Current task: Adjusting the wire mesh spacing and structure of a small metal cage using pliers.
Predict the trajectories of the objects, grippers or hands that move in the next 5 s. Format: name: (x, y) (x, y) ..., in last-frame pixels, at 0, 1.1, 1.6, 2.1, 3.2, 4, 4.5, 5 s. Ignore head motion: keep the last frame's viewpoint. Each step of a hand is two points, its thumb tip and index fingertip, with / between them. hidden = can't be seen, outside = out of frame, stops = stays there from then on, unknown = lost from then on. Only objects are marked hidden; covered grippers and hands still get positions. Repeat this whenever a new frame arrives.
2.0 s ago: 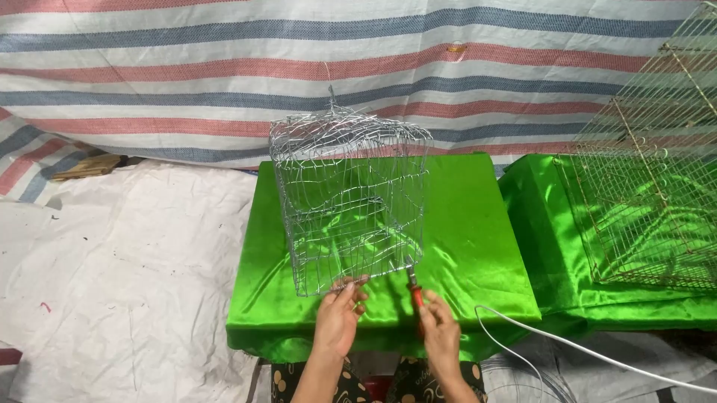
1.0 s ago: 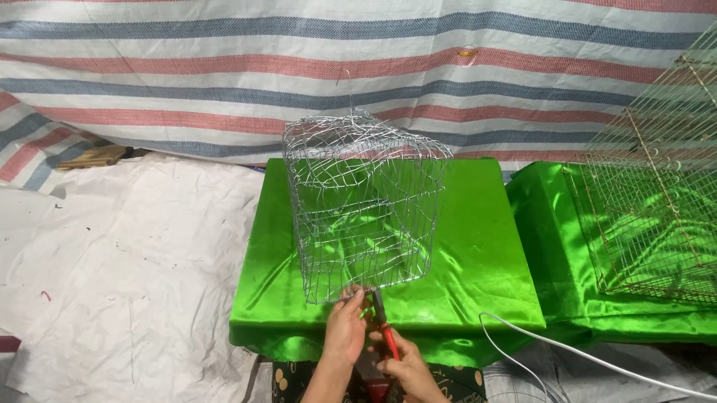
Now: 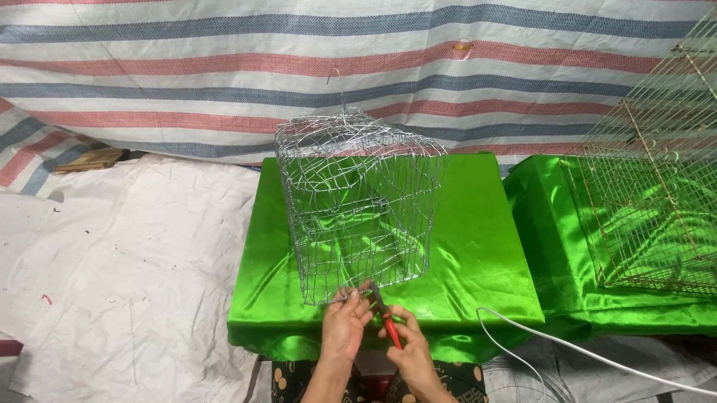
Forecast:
red-handled pliers: (387, 317) (387, 340) (382, 333) (388, 326) (408, 333) (451, 269) (451, 260) (454, 264)
left hand: (360, 293)/(359, 294) (356, 300)/(357, 299) (359, 299)/(359, 300) (365, 302)/(365, 302) (357, 305)/(364, 294) (347, 298)/(354, 287) stops
right hand: (388, 353)/(379, 338) (386, 381)/(388, 367) (383, 373)/(383, 360) (387, 367)/(385, 354) (401, 372)/(401, 356) (437, 290)/(445, 286) (429, 274)/(436, 267) (403, 275)/(412, 268)

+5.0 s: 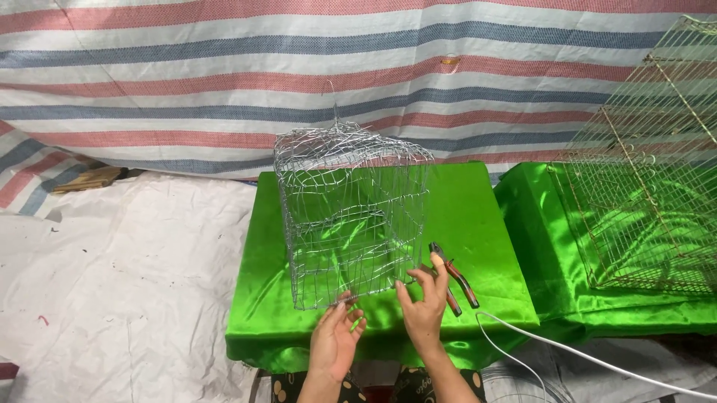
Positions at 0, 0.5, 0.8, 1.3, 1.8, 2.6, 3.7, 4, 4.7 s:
small silver wire cage: (351, 215) (350, 217) (353, 229) (356, 239) (355, 238) (354, 236) stops
left hand: (342, 305)/(350, 294) (343, 310)/(345, 297) (348, 344)/(301, 328) (343, 338)/(292, 325) (376, 347)/(364, 342) (398, 292)/(417, 262) (399, 288)/(407, 270) (398, 285)/(405, 271) (400, 283)/(398, 275)
right hand: (399, 281)/(407, 274) (399, 283)/(405, 279) (395, 302)/(407, 292) (403, 313)/(420, 295) (398, 305)/(406, 282) (399, 299)/(406, 276) (399, 299)/(398, 284) (397, 312)/(392, 307) (389, 303)/(376, 303)

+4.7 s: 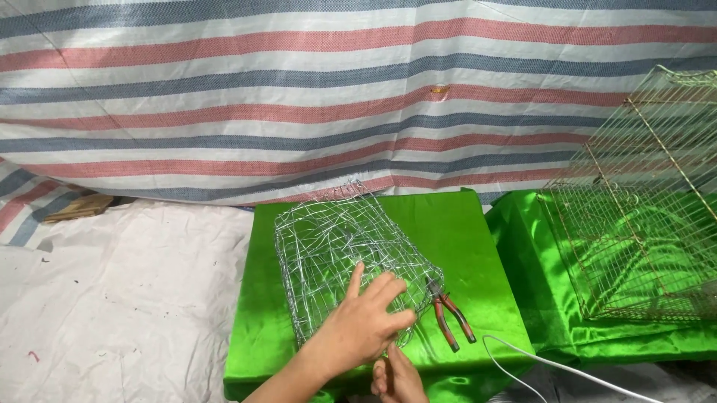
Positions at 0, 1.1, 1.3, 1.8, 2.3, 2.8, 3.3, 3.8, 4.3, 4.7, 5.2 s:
small silver wire cage: (352, 269) (373, 240) stops
left hand: (401, 336)/(399, 327) (410, 290)/(405, 283) (412, 290)/(406, 284) (404, 289)/(408, 281) (382, 352)/(379, 344) (376, 341)/(360, 319) (388, 351)/(366, 311) (383, 349)/(367, 312) (399, 359)/(386, 318) (406, 349)/(389, 309) (398, 333)/(384, 302)
right hand: (389, 342)/(377, 342) (386, 303)/(370, 301) (383, 302)/(370, 301) (375, 318)/(373, 310) (398, 325)/(404, 314) (399, 325)/(416, 302) (398, 315)/(420, 293) (397, 313)/(416, 297) (398, 312)/(414, 296) (415, 313)/(422, 297) (410, 319)/(413, 310)

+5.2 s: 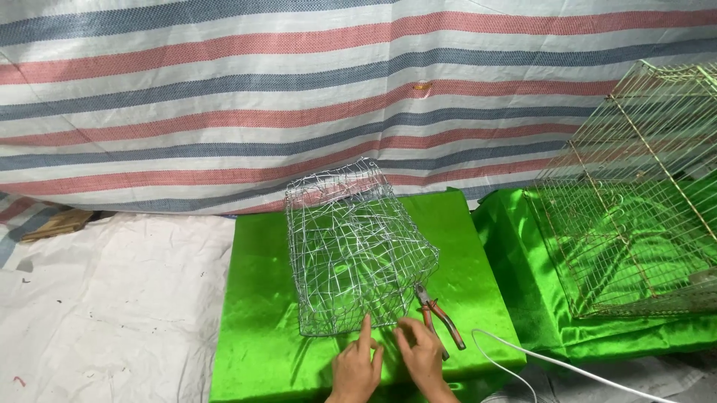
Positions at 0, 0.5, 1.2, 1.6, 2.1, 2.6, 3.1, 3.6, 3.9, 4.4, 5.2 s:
red-handled pliers: (432, 311) (432, 311) (432, 311) (433, 311) (410, 358) (408, 355) (398, 345) (402, 347) (399, 352) (394, 351) (393, 354)
left hand: (385, 347)/(368, 315) (383, 338)/(371, 309) (382, 323)/(376, 315) (381, 323)/(376, 316) (380, 323)/(375, 316) (380, 323)/(375, 316) (371, 315)/(368, 310) (374, 326)/(370, 321) stops
right hand: (396, 331)/(399, 321) (384, 320)/(394, 303) (421, 329)/(429, 312) (428, 331)/(436, 329) (408, 389)/(399, 366) (413, 399)/(404, 382) (413, 386)/(388, 349) (426, 382)/(406, 346) (420, 394)/(395, 357) (406, 399)/(388, 358) (401, 401)/(387, 359)

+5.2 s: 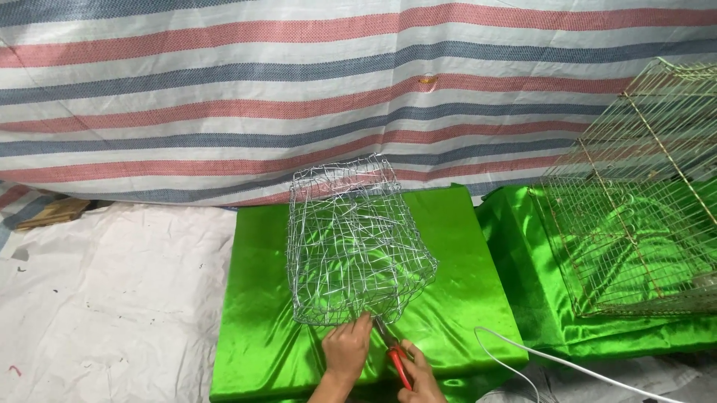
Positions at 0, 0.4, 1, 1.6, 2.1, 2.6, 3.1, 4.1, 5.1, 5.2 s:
red-handled pliers: (394, 349) (394, 346) (394, 344) (392, 348) (424, 347) (431, 342) (436, 344) (421, 336) (437, 310) (437, 310)
left hand: (372, 319)/(371, 315) (373, 320)/(370, 313) (373, 321)/(369, 313) (368, 326)/(367, 314) (397, 289)/(373, 272) (391, 288)/(372, 275) (379, 283)/(386, 266) (379, 298)/(385, 270) (384, 252)/(385, 230) (386, 248)/(388, 224)
right hand: (401, 396)/(389, 354) (402, 394)/(392, 350) (398, 389)/(382, 358) (396, 389)/(382, 356) (407, 375)/(413, 344) (411, 368)/(412, 354) (416, 370)/(417, 353) (407, 373)/(408, 352) (386, 345)/(388, 324) (380, 345)/(379, 327)

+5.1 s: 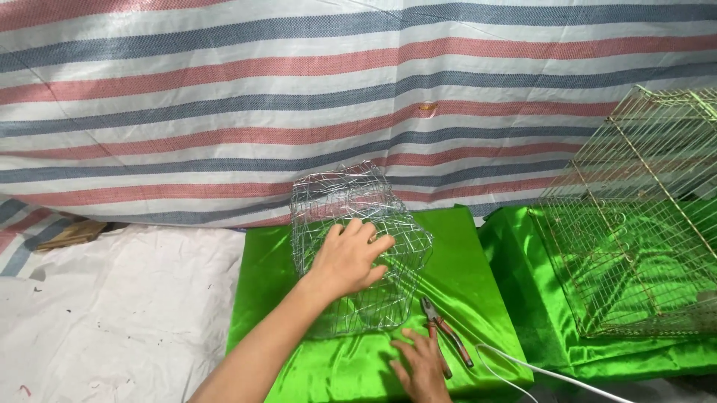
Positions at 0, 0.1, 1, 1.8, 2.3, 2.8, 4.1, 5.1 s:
left hand: (385, 268)/(386, 247) (387, 264)/(388, 241) (390, 288)/(389, 267) (396, 289)/(395, 272) (391, 288)/(391, 274) (392, 287)/(390, 270) (286, 371)/(265, 345) (327, 364)/(293, 334)
right hand: (390, 364)/(392, 342) (384, 363)/(383, 345) (385, 343)/(380, 335) (379, 336)/(380, 320) (391, 331)/(394, 318) (390, 331)/(391, 324) (374, 343)/(379, 319) (378, 350)/(383, 329)

